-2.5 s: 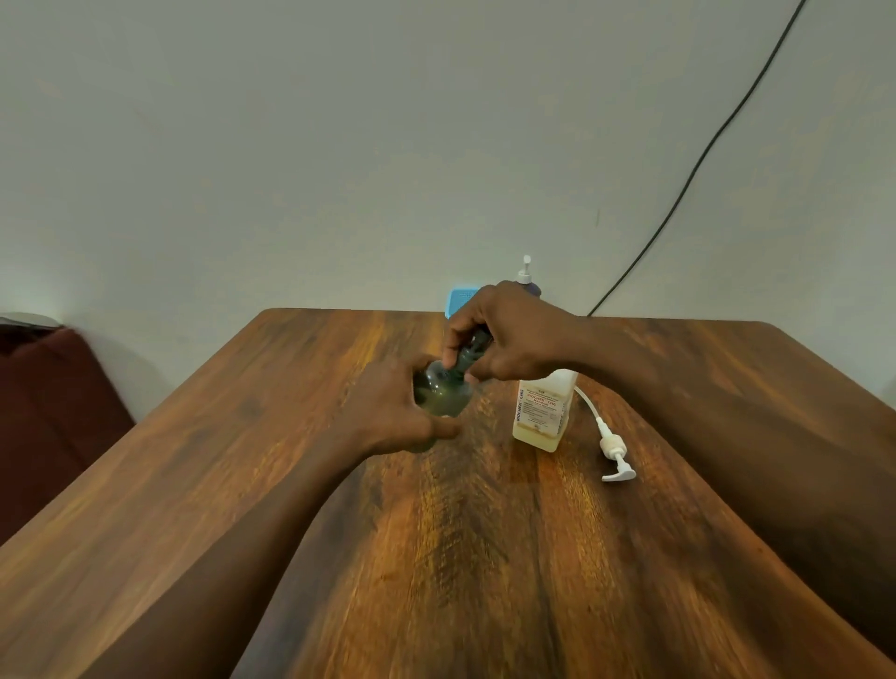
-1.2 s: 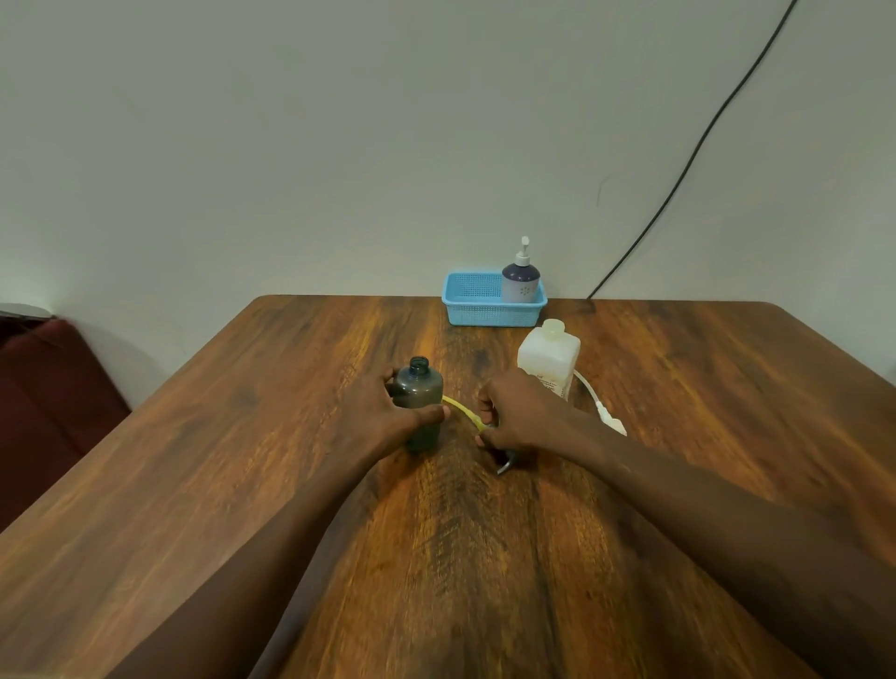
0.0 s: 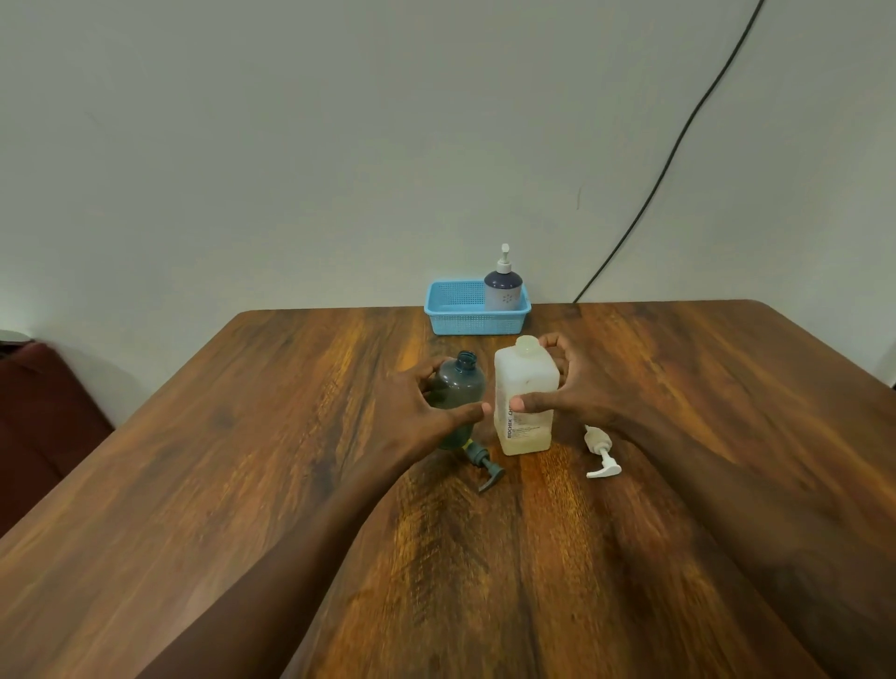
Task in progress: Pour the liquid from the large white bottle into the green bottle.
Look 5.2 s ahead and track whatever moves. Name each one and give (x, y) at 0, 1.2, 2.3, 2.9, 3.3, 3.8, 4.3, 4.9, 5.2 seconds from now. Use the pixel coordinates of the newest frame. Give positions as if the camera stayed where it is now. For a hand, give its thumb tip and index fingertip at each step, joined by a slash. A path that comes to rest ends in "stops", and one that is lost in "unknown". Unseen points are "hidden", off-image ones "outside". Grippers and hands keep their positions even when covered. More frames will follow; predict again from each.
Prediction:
green bottle: (456, 398) (447, 393) (442, 398) (442, 400) (439, 399) stops
large white bottle: (525, 396) (519, 340) (514, 338) (511, 336) stops
left hand: (484, 405)/(454, 359) (481, 402)/(450, 350) (475, 409)/(445, 358) (472, 410)/(441, 358) (469, 411)/(439, 358) (467, 414)/(438, 363) stops
right hand: (512, 404)/(529, 346) (512, 359)/(504, 300) (514, 354)/(496, 299) (516, 355)/(493, 299) (516, 355)/(491, 299) (516, 353)/(490, 300) (516, 353)/(487, 300) stops

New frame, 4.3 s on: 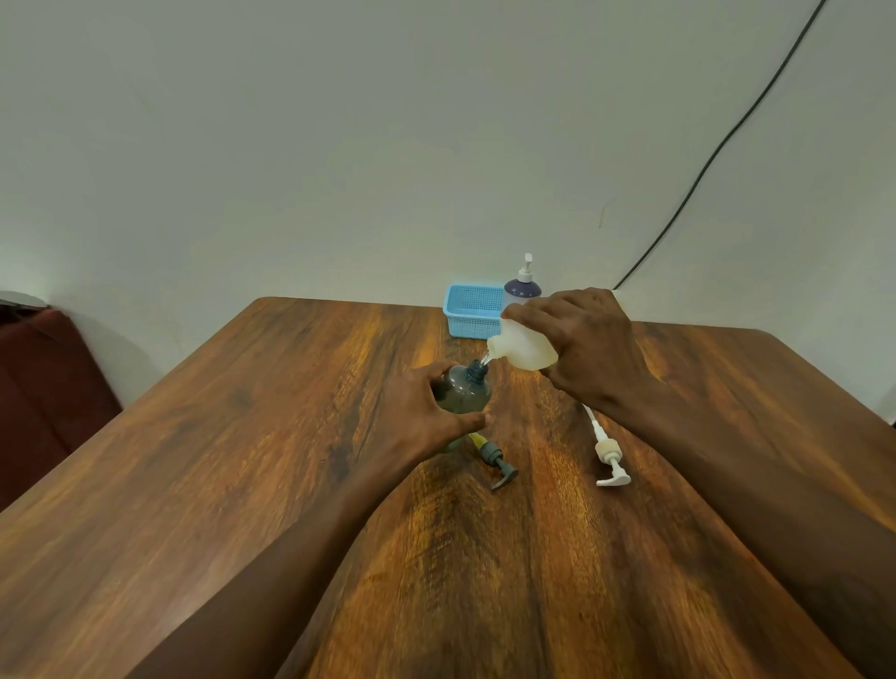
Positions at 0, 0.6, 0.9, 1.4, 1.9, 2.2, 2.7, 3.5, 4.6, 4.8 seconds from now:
green bottle: (459, 399) (458, 398) (458, 399) (457, 402) (459, 403) (459, 403) (459, 405) (459, 407) (444, 412) (447, 415)
large white bottle: (546, 337) (546, 335) (547, 334) (547, 332) (547, 331) (547, 330) (544, 331) (537, 328) (530, 389) (533, 393)
left hand: (489, 413)/(464, 363) (489, 414)/(464, 365) (488, 414)/(464, 366) (485, 418)/(462, 367) (488, 419)/(465, 370) (488, 420)/(464, 370) (490, 420)/(462, 371) (490, 420)/(462, 370) (472, 418)/(443, 374) (472, 424)/(441, 378)
right hand: (539, 359)/(518, 305) (539, 363)/(514, 306) (538, 362)/(513, 306) (539, 362)/(512, 308) (542, 360)/(512, 309) (541, 358)/(508, 310) (542, 359)/(503, 314) (536, 351)/(489, 318) (510, 389)/(544, 335) (509, 400)/(543, 330)

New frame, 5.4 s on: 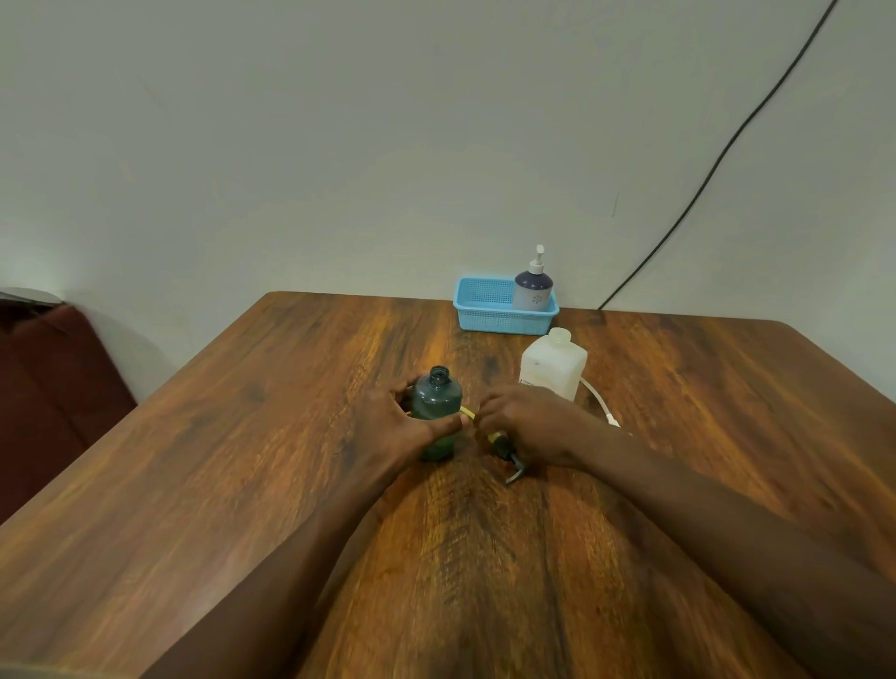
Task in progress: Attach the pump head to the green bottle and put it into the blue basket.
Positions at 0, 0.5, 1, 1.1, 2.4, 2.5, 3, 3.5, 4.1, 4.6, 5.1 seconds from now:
green bottle: (437, 412) (418, 407) (429, 411) (430, 410) (473, 352) (470, 349) (482, 324) (489, 277) (488, 253) (488, 279) (487, 293)
dark green pump head with yellow tube: (501, 445) (474, 394) (478, 281) (479, 282) (487, 280) (487, 277) (500, 257) (501, 220) (498, 218) (490, 249) (489, 265)
left hand: (465, 419)/(429, 373) (447, 414)/(413, 366) (459, 418)/(422, 374) (460, 418)/(424, 372) (507, 338)/(471, 304) (504, 332)/(468, 301) (517, 312)/(479, 276) (521, 262)/(488, 248) (515, 256)/(485, 234) (511, 276)/(478, 260) (508, 297)/(478, 278)
right hand: (500, 441)/(473, 433) (483, 395)/(461, 383) (474, 299)/(477, 261) (474, 299)/(477, 261) (470, 276)/(486, 247) (479, 281)/(498, 233) (484, 269)/(496, 223) (489, 236)/(489, 197) (476, 206)/(512, 206) (493, 241)/(503, 242) (483, 233)/(497, 270)

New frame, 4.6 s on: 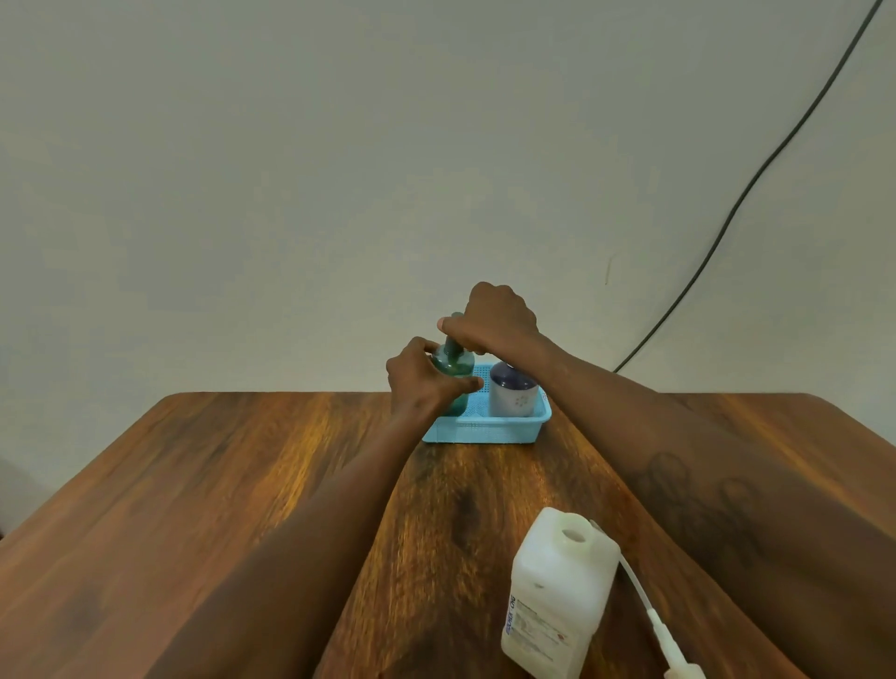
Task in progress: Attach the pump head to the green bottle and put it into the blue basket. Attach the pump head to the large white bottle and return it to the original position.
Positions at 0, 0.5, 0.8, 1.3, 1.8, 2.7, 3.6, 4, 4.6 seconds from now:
dark green pump head with yellow tube: (452, 344) (454, 364) stops
large white bottle: (559, 595) (559, 595) (559, 595) (559, 595) (548, 585) (469, 577) (436, 570) (462, 562) (487, 566)
white pump head with tube: (672, 652) (672, 652) (672, 652) (672, 652) (672, 652) (570, 412) (543, 334) (488, 398) (509, 411)
left hand: (484, 375)/(438, 352) (483, 399)/(441, 371) (477, 403)/(424, 355) (572, 529)/(516, 452) (636, 648)/(546, 508) (531, 613)/(452, 497) (494, 610)/(408, 500) (533, 610)/(438, 474) (576, 594)/(486, 477)
right hand: (456, 334)/(470, 335) (442, 323)/(464, 372) (478, 333)/(490, 373) (591, 465)/(580, 462) outside (586, 442)/(578, 392) (582, 334)/(574, 281) (495, 426)/(487, 370) (461, 483)/(533, 436)

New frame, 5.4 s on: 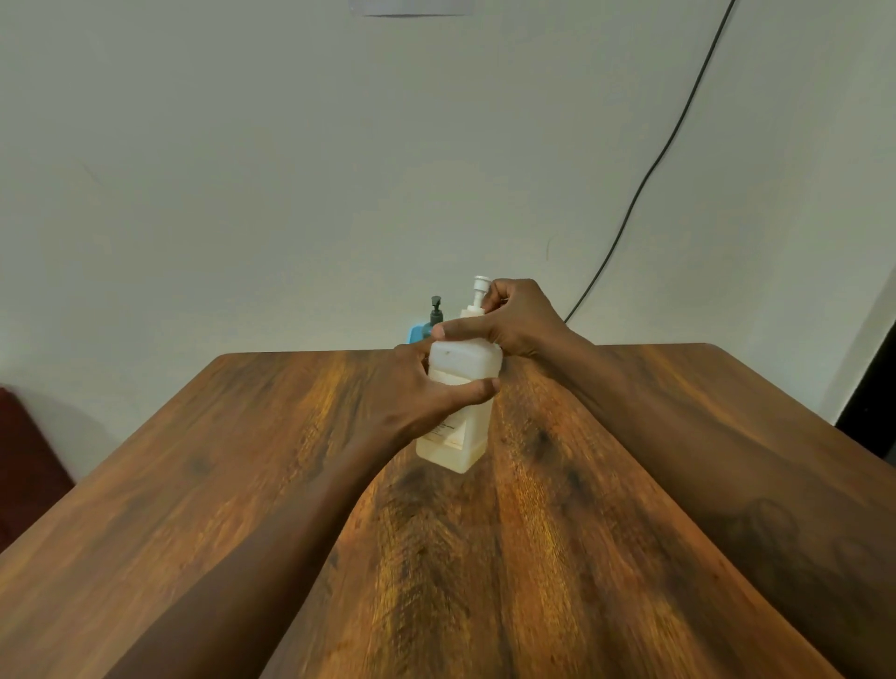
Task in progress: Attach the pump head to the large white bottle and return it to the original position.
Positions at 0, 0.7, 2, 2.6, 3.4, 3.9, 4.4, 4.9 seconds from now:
large white bottle: (459, 398) (444, 385) (447, 359) (458, 355) (493, 347) (544, 315) (575, 304) (586, 307)
white pump head with tube: (475, 307) (454, 294) (463, 272) (459, 271) (496, 269) (552, 251) (579, 264) (589, 274)
left hand: (488, 376)/(457, 349) (468, 355)/(444, 330) (478, 335)/(451, 298) (483, 327)/(459, 303) (478, 306)/(489, 312) (542, 300)/(529, 278) (581, 287)/(573, 278) (591, 295)/(581, 288)
right hand: (435, 327)/(475, 319) (462, 300)/(452, 289) (443, 281)/(440, 273) (458, 257)/(451, 268) (503, 270)/(483, 259) (548, 253)/(548, 246) (572, 270)/(576, 263) (584, 279)/(588, 274)

